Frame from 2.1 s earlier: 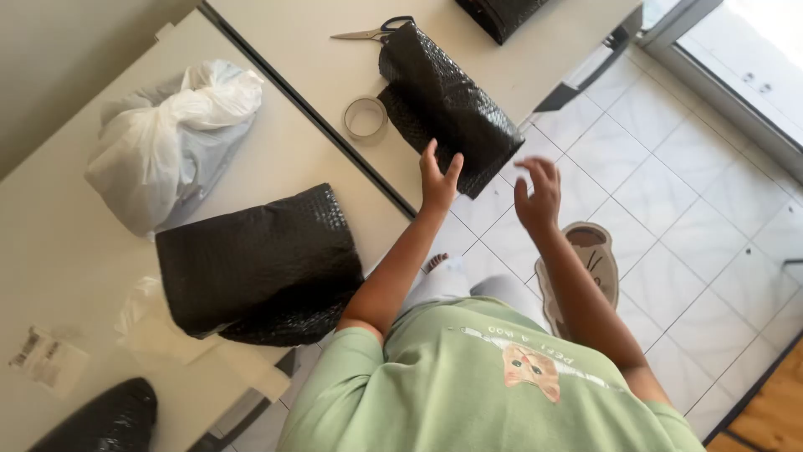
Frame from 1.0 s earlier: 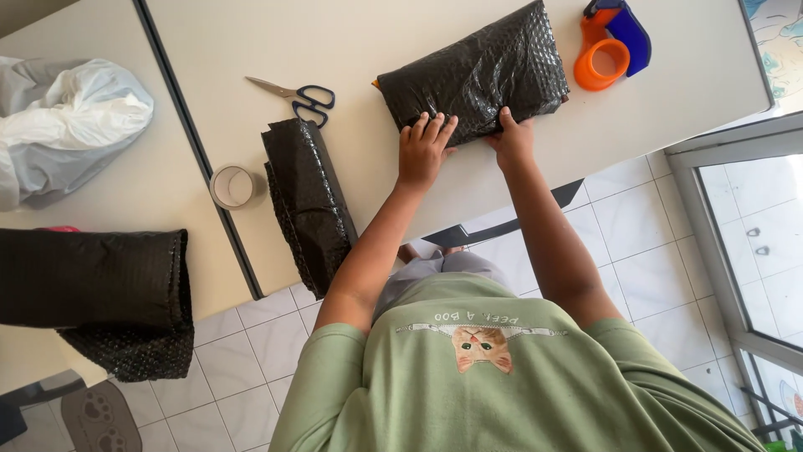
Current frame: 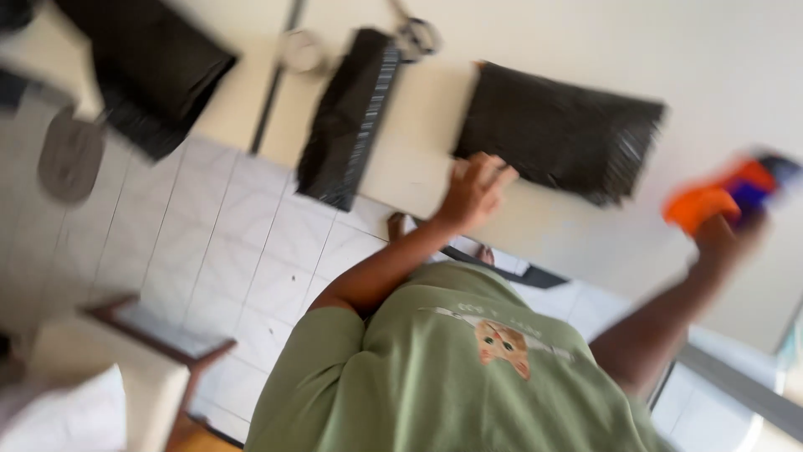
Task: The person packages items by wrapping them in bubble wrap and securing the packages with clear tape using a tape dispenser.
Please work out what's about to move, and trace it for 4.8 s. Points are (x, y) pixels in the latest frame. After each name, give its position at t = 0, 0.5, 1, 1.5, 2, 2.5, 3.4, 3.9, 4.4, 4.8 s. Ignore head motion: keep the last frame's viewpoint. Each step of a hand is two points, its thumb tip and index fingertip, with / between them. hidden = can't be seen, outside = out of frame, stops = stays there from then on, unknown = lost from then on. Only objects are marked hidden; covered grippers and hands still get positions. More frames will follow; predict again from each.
orange and blue tape dispenser: (730, 195) (425, 195) (327, 174) (416, 144) (309, 79) (248, 94) (245, 95) (236, 91) (242, 137) (287, 214)
roll of clear tape: (302, 51) (302, 51) (302, 51) (307, 58) (119, 70) (85, 104) (71, 100) (123, 89) (193, 135) hidden
left hand: (501, 196)/(512, 169) (416, 234)/(400, 197) (303, 201)/(312, 163) (333, 75)/(292, 13) (126, 124)/(165, 37) (90, 149)/(137, 75) (112, 92)/(107, 81) (155, 79)/(143, 69) (211, 120)/(231, 108) (295, 193)/(323, 193)
right hand: (718, 198)/(742, 189) (443, 215)/(433, 179) (328, 206)/(338, 171) (393, 172)/(416, 144) (274, 104)/(317, 88) (226, 129)/(257, 95) (219, 132)/(266, 97) (208, 119)/(256, 94) (224, 158)/(262, 120) (282, 238)/(304, 212)

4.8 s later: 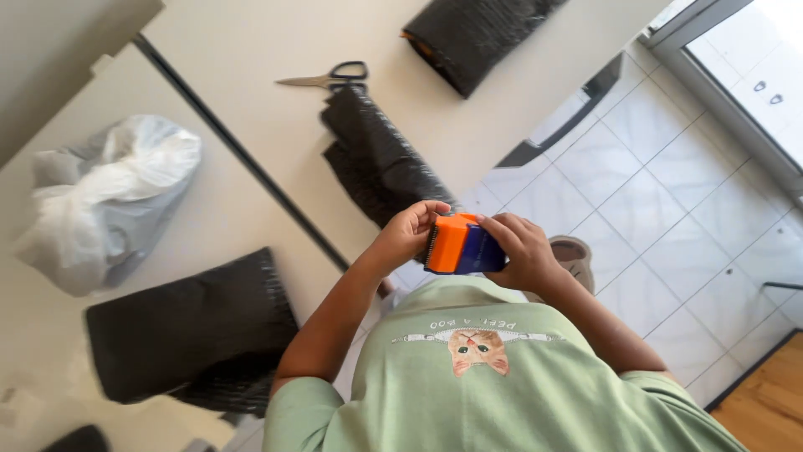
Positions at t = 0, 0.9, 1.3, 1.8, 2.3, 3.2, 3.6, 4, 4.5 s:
orange and blue tape dispenser: (462, 245) (635, 67) (630, 18) (598, 26) (598, 16) (594, 38) (571, 46) (547, 23) (596, 60)
roll of clear tape: hidden hidden hidden hidden hidden hidden hidden (572, 19) (623, 49)
left hand: (441, 232)/(448, 212) (541, 59)/(539, 65) outside outside outside (511, 22)/outside (502, 16)/outside (501, 14)/outside (515, 33)/outside
right hand: (481, 264)/(479, 215) (647, 101)/(640, 57) (641, 51)/outside (606, 65)/(601, 14) (602, 50)/(601, 2) (598, 71)/(596, 26) (576, 67)/(567, 31) (545, 21)/(540, 10) (607, 42)/(586, 42)

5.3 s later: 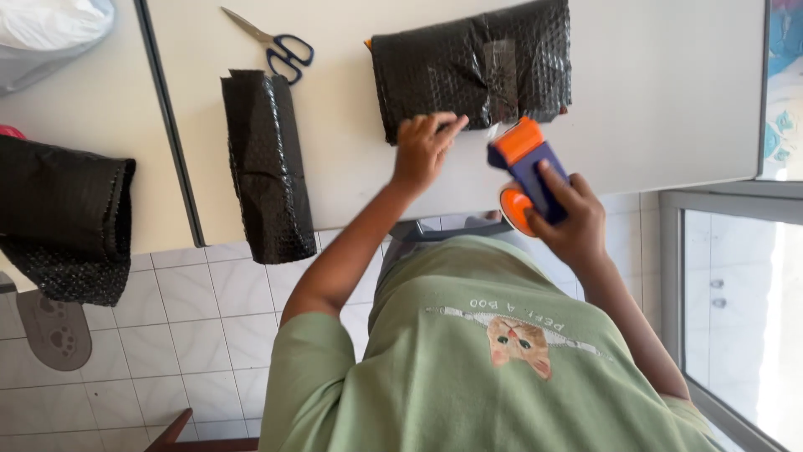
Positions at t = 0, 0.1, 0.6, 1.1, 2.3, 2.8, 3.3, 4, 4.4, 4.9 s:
flat package wrapped in black bubble wrap: (472, 69) (472, 69) (472, 69) (472, 69) (473, 58) (472, 46) (475, 53) (473, 75) (496, 113) (531, 117)
orange and blue tape dispenser: (528, 172) (511, 178) (456, 189) (444, 164) (439, 133) (433, 122) (523, 187) (649, 69) stops
roll of clear tape: (519, 211) (512, 210) (474, 205) (438, 200) (445, 170) (443, 148) (528, 219) (657, 101) stops
left hand: (448, 139)/(464, 117) (451, 140)/(464, 118) (444, 149)/(449, 152) (436, 62)/(429, 66) (422, 106)/(449, 57) (416, 82)/(447, 51) (435, 116)/(470, 83) (471, 71)/(450, 17) (472, 118)/(460, 89) (473, 147)/(453, 109)
right hand: (533, 208)/(550, 156) (516, 218)/(523, 171) (465, 233)/(468, 190) (442, 201)/(461, 162) (440, 143)/(452, 117) (454, 114)/(450, 108) (550, 197)/(547, 179) (614, 117)/(626, 70) (563, 94)/(550, 89) (588, 136)/(611, 88)

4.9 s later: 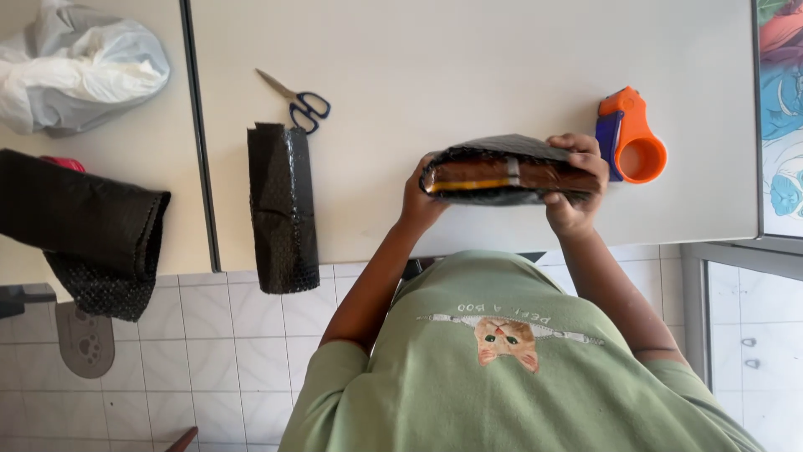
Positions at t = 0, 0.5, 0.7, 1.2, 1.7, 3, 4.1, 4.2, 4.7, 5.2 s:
flat package wrapped in black bubble wrap: (508, 172) (497, 172) (497, 173) (501, 165) (492, 163) (479, 151) (464, 156) (471, 157) (472, 158) (492, 174)
left hand: (465, 192)/(447, 158) (467, 172)/(444, 159) (466, 170)/(445, 153) (466, 164)/(444, 144) (459, 164)/(437, 139) (535, 151)/(524, 141) (416, 141)/(406, 151) (412, 142)/(405, 148) (431, 150)/(405, 117) (454, 148)/(455, 142)
right hand: (555, 193)/(577, 151) (551, 170)/(549, 174) (552, 168)/(550, 169) (558, 157)/(587, 98) (548, 156)/(564, 128) (539, 157)/(556, 126) (506, 151)/(530, 117) (512, 154)/(532, 116) (507, 153)/(505, 119) (541, 155)/(532, 147)

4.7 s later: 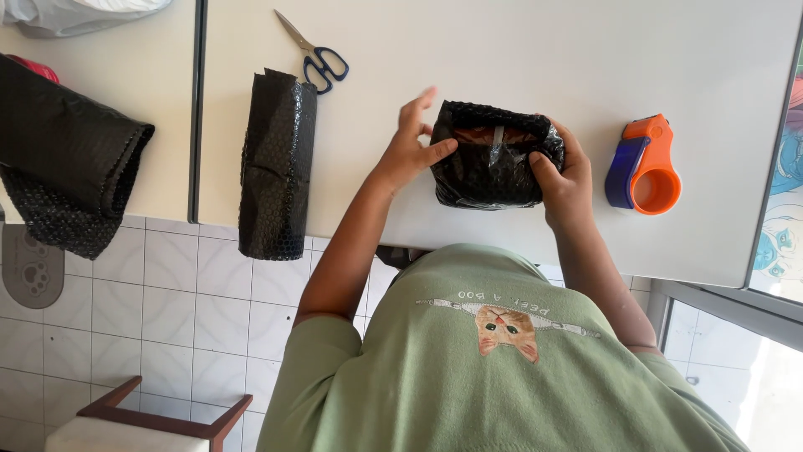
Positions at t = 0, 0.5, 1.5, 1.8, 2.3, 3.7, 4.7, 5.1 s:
flat package wrapped in black bubble wrap: (494, 154) (513, 175) (505, 190) (508, 194) (517, 190) (511, 167) (498, 153) (506, 160)
orange and blue tape dispenser: (644, 166) (644, 166) (644, 166) (644, 166) (644, 166) (650, 155) (582, 194) (577, 217)
roll of clear tape: (656, 190) (656, 190) (656, 190) (656, 190) (656, 190) (667, 187) (547, 228) (543, 250)
left hand: (453, 136)/(432, 95) (481, 139)/(480, 133) (469, 170)/(465, 168) (471, 187)/(456, 178) (484, 236)/(547, 172) (500, 176)/(546, 164) (500, 154)/(522, 136) (491, 162)/(538, 137)
right hand: (533, 156)/(538, 120) (569, 166)/(560, 155) (542, 184)/(537, 167) (565, 210)/(546, 188) (563, 219)/(554, 188) (625, 191)/(650, 159) (571, 246)/(595, 196) (553, 272)/(587, 230)

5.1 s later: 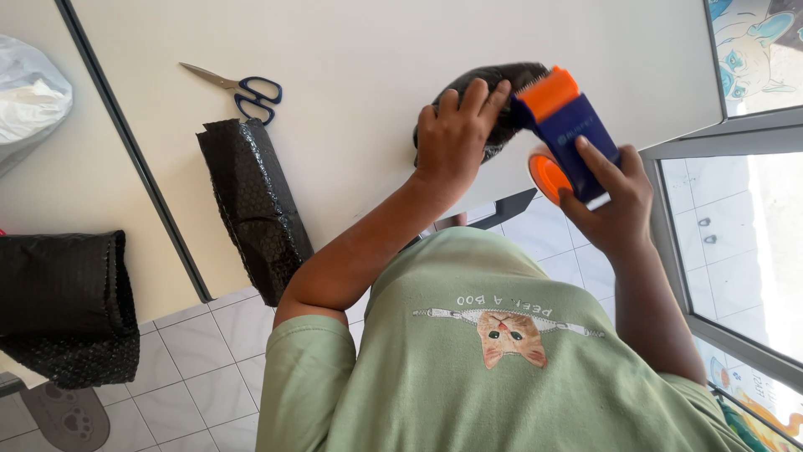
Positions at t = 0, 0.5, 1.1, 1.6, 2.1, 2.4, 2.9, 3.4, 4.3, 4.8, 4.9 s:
flat package wrapped in black bubble wrap: (479, 110) (490, 109) (486, 108) (482, 120) (483, 105) (490, 106) (502, 105) (515, 89) (531, 87) (542, 96) (543, 97)
orange and blue tape dispenser: (565, 132) (567, 153) (599, 191) (542, 135) (487, 141) (500, 169) (526, 207) (532, 182) (550, 181) (544, 200) (546, 192)
roll of clear tape: (552, 176) (578, 189) (625, 210) (540, 178) (481, 188) (493, 210) (512, 216) (531, 223) (544, 214) (542, 229) (541, 232)
left hand: (465, 119)/(500, 77) (482, 110)/(514, 78) (475, 155)/(446, 99) (442, 148)/(440, 145) (461, 153)/(452, 155) (467, 152)/(450, 162) (459, 141)/(466, 121) (506, 118)/(490, 105) (530, 126)/(470, 78) (530, 125)/(494, 93) (531, 139)/(502, 98)
right hand: (567, 191)/(582, 139) (583, 181)/(570, 137) (628, 198)/(605, 167) (563, 179)/(569, 128) (503, 192)/(506, 146) (509, 219)/(509, 173) (528, 253)/(530, 205) (531, 222)/(538, 176) (554, 204)/(559, 163) (529, 239)/(540, 195) (541, 217)/(548, 177)

